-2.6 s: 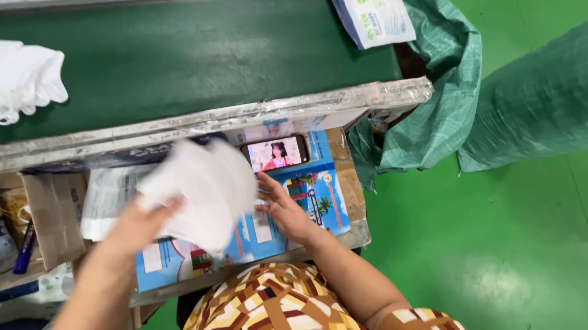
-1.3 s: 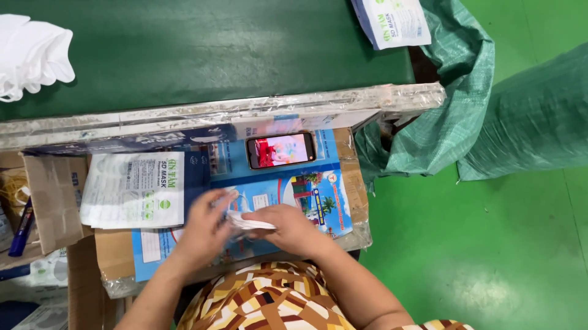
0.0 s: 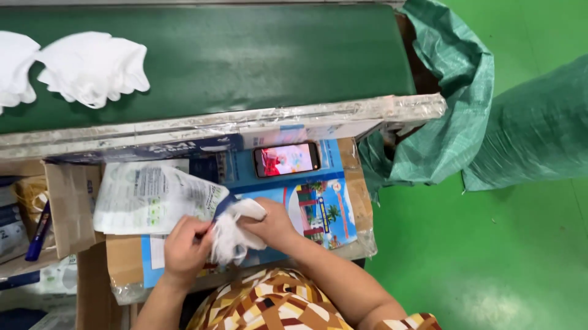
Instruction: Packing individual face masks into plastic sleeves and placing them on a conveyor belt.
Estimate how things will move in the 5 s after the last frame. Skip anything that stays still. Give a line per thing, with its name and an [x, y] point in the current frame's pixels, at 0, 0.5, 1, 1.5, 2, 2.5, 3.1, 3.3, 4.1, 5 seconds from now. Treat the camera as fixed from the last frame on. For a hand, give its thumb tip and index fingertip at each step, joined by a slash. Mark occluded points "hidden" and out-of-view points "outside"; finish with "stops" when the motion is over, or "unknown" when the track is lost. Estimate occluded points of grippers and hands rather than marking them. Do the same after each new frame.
stack of white face masks: [236, 229] [238, 212] [225, 237] hidden hidden hidden hidden hidden hidden hidden
stack of white face masks: [94, 67] [94, 67] [94, 67] [94, 67] [94, 67] [94, 67] [134, 51] [155, 59] [252, 221] [270, 200]
white and navy mask pouch: [179, 198] [198, 213] [222, 247] [229, 244] [229, 239] [274, 148] [372, 48] stops
left hand: [218, 229]/[209, 225] [227, 228]/[221, 227] [210, 214]/[209, 215] [222, 230]/[221, 220] [213, 230]/[214, 223] [169, 177]/[144, 144] [153, 79]/[140, 48] [144, 81]/[137, 57] [231, 230]/[238, 190] [203, 200]/[196, 185]
right hand: [240, 222]/[242, 210] [237, 237]/[229, 230] [239, 250]/[227, 243] [236, 231]/[233, 222] [238, 233]/[242, 228] [299, 184]/[294, 183] [258, 216]/[258, 210] [259, 216]/[259, 209] [264, 226]/[262, 193] [276, 212]/[272, 199]

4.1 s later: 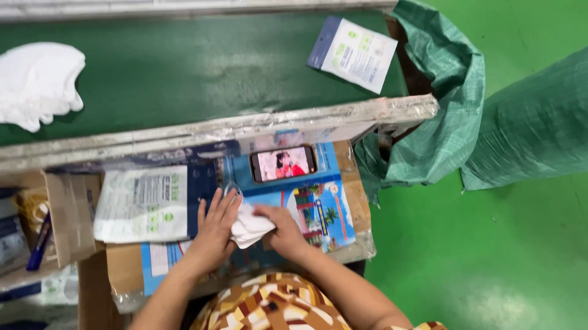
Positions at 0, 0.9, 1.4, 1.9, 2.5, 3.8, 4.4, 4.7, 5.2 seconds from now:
stack of white face masks: [250, 225] [273, 206] [251, 225] [248, 212] [233, 233] hidden hidden hidden hidden
stack of white face masks: [39, 84] [39, 84] [39, 84] [39, 84] [39, 84] [39, 84] [223, 195] [235, 214] [240, 215]
white and navy mask pouch: [154, 203] [154, 203] [149, 206] [175, 219] [220, 247] [313, 110] [364, 44] stops
left hand: [232, 239]/[239, 199] [205, 211]/[198, 196] [186, 206]/[180, 198] [224, 228]/[217, 229] [212, 219]/[211, 221] [162, 121]/[117, 91] [213, 206]/[218, 193] [225, 235]/[196, 191] [247, 232]/[243, 192]
right hand: [265, 235]/[261, 201] [275, 220]/[272, 207] [269, 242]/[252, 221] [238, 213]/[243, 209] [246, 246]/[232, 236] [300, 177]/[288, 169] [271, 204]/[276, 167] [262, 228]/[259, 205] [245, 238]/[249, 199]

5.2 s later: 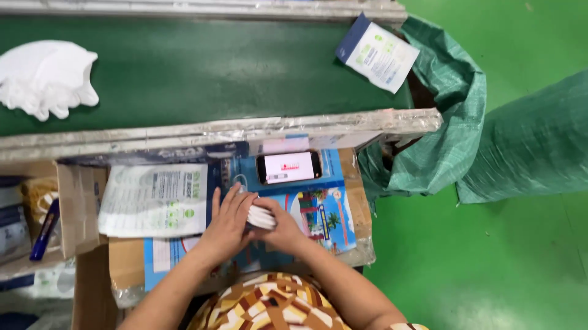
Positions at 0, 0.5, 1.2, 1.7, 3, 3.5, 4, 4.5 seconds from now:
stack of white face masks: [260, 216] [265, 205] [277, 206] [282, 205] [248, 227] hidden hidden hidden
stack of white face masks: [48, 78] [48, 78] [48, 78] [48, 78] [48, 78] [48, 78] [48, 78] [153, 85]
white and navy mask pouch: [161, 200] [161, 200] [167, 205] [165, 208] [230, 255] [233, 261] [233, 251] [389, 65]
left hand: [253, 236]/[251, 197] [217, 217]/[212, 206] [213, 208]/[204, 212] [208, 208]/[199, 213] [219, 223]/[215, 223] [231, 242]/[232, 232] [219, 224]/[220, 222] [194, 114]/[156, 81]
right hand: [251, 243]/[256, 204] [288, 219]/[283, 205] [278, 221]/[274, 207] [292, 214]/[288, 199] [255, 240]/[245, 232] [248, 248]/[247, 221] [259, 242]/[263, 239] [256, 248]/[253, 234]

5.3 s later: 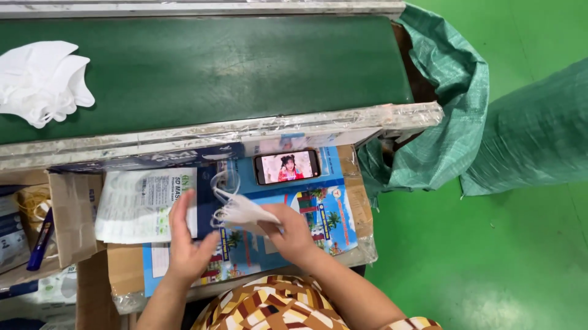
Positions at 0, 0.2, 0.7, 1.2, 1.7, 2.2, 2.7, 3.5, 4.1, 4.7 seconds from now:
stack of white face masks: [246, 211] [249, 224] [254, 227] [251, 234] [257, 236] [254, 224] [247, 232] [247, 226] hidden hidden
white and navy mask pouch: [153, 204] [153, 204] [153, 204] [153, 204] [153, 204] [153, 204] [141, 208] [191, 229] [209, 270] [221, 260]
left hand: [225, 232]/[202, 192] [241, 249]/[239, 202] [243, 234]/[245, 204] [236, 238]/[242, 202] [228, 230]/[234, 202] [211, 208]/[206, 196] [195, 200]/[186, 197] [225, 233]/[223, 228] [228, 231]/[227, 229] [229, 245]/[229, 234]
right hand: [261, 227]/[263, 206] [261, 242]/[260, 207] [248, 247]/[252, 213] [247, 244]/[253, 208] [261, 243]/[254, 228] [265, 236]/[257, 215] [264, 243]/[248, 227] [240, 243]/[236, 237] [244, 259]/[234, 253] [240, 239]/[239, 236]

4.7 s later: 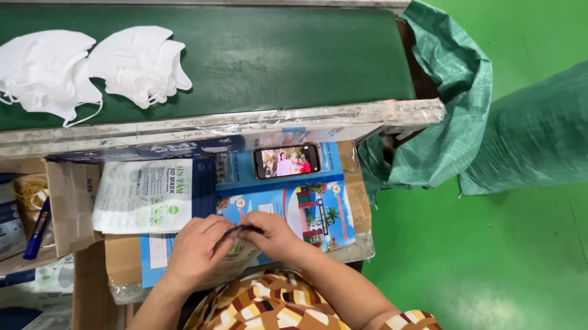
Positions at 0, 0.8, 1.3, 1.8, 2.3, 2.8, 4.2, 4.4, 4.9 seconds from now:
stack of white face masks: [140, 65] [133, 70] [185, 94] [244, 219] [252, 216] [249, 230] [255, 222] [255, 221] [253, 232]
white and navy mask pouch: [230, 253] [377, 54] stops
white and navy mask pouch: [153, 195] [153, 195] [153, 195] [153, 195] [153, 195] [153, 195] [184, 200] [192, 201] [227, 251]
left hand: [232, 240]/[231, 229] [184, 100]/[129, 57] [161, 114]/[165, 102] [222, 233]/[189, 187] [245, 237]/[250, 200] [241, 230]/[242, 191] [227, 229]/[221, 228] [220, 221]/[208, 197] [224, 227]/[219, 212]
right hand: [242, 234]/[241, 231] [261, 228]/[260, 221] [262, 229]/[260, 216] [267, 227]/[267, 209] [259, 226]/[258, 204] [249, 253]/[250, 215] [246, 216]/[250, 206] [253, 215]/[256, 206] [245, 248]/[239, 235]

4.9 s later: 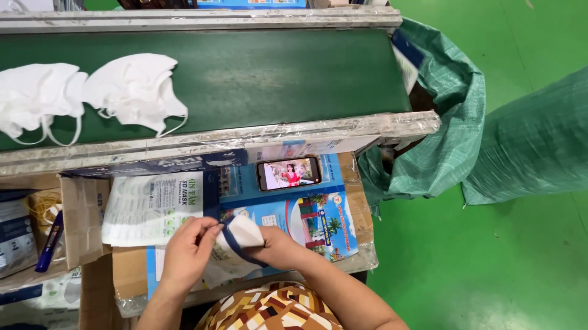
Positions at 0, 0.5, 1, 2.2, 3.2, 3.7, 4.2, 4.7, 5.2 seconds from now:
stack of white face masks: [134, 90] [134, 90] [134, 90] [161, 76] [270, 260] [248, 227] [257, 231] [263, 225] [275, 218]
white and navy mask pouch: [223, 254] [225, 264] [239, 258] [365, 86] stops
white and navy mask pouch: [156, 206] [156, 206] [156, 206] [156, 206] [156, 206] [156, 206] [156, 206] [156, 206] [168, 208]
left hand: [222, 234]/[218, 220] [236, 240]/[233, 237] [234, 250]/[235, 239] [195, 106]/[172, 72] [237, 264]/[242, 213] [247, 250]/[237, 202] [248, 239]/[247, 200] [239, 234]/[253, 207] [219, 214]/[212, 203]
right hand: [244, 254]/[238, 241] [249, 263]/[246, 259] [246, 248]/[244, 241] [260, 231]/[261, 227] [258, 258]/[269, 213] [257, 244]/[263, 204] [248, 248]/[251, 216] [262, 234]/[256, 218] [276, 226]/[274, 212]

